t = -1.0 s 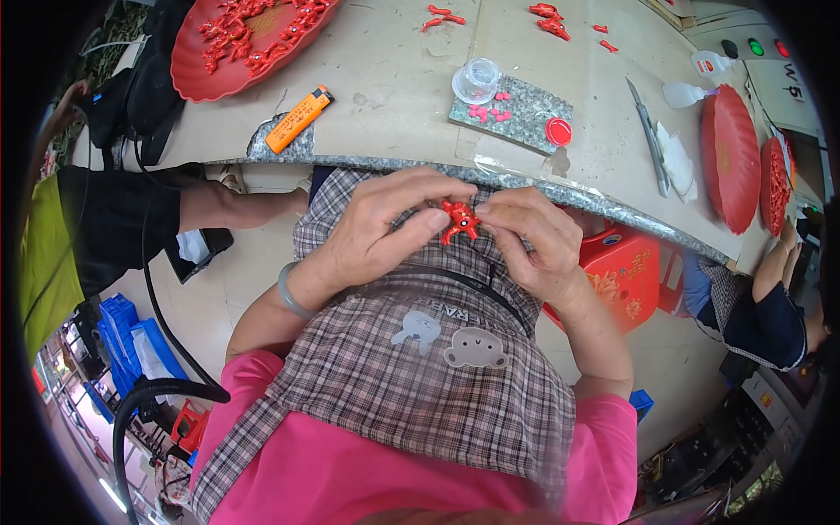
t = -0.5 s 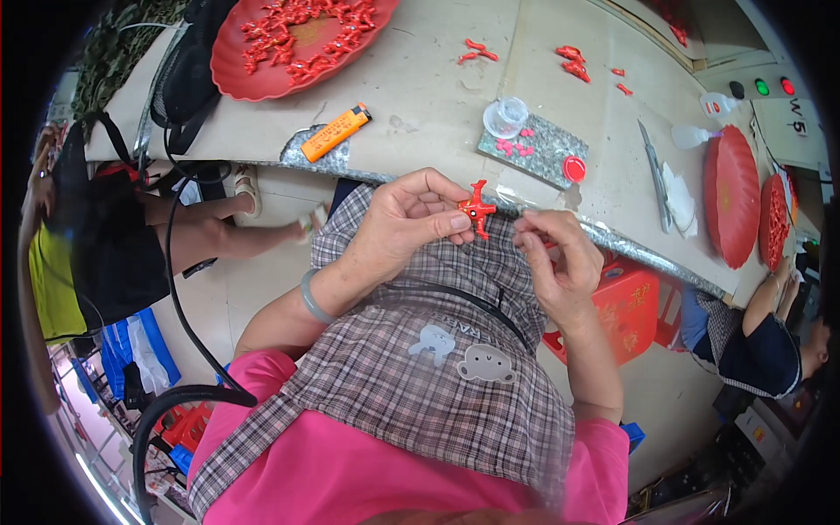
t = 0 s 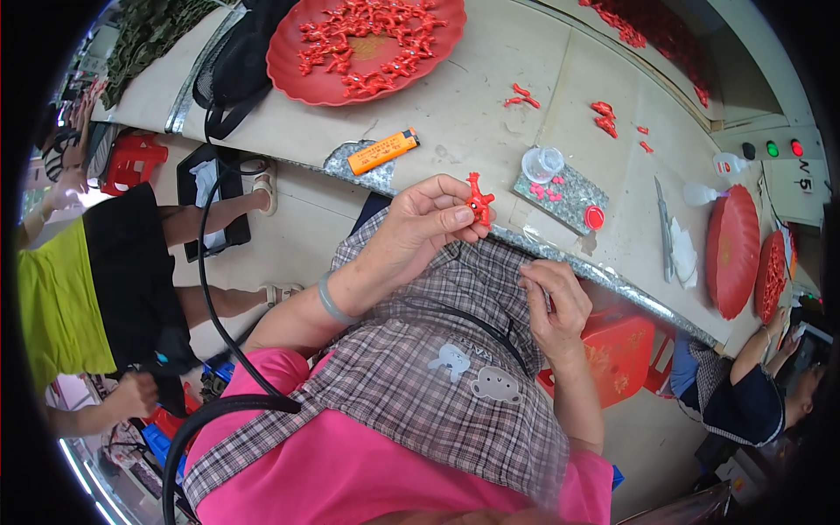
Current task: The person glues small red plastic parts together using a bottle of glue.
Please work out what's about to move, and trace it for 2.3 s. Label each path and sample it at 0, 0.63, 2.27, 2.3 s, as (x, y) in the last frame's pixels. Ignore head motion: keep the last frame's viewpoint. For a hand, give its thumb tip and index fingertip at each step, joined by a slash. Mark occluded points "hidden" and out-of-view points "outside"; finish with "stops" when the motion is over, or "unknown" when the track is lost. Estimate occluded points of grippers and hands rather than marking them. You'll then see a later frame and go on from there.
small red plastic animal figure: (479, 205) (442, 170) hidden hidden
left hand: (466, 209)/(472, 198) (418, 172)/(449, 163) (595, 105)/(607, 102) (598, 107)/(609, 106)
right hand: (527, 276)/(526, 267) (526, 277)/(521, 268) (647, 225)/(649, 213) (656, 212)/(656, 200)

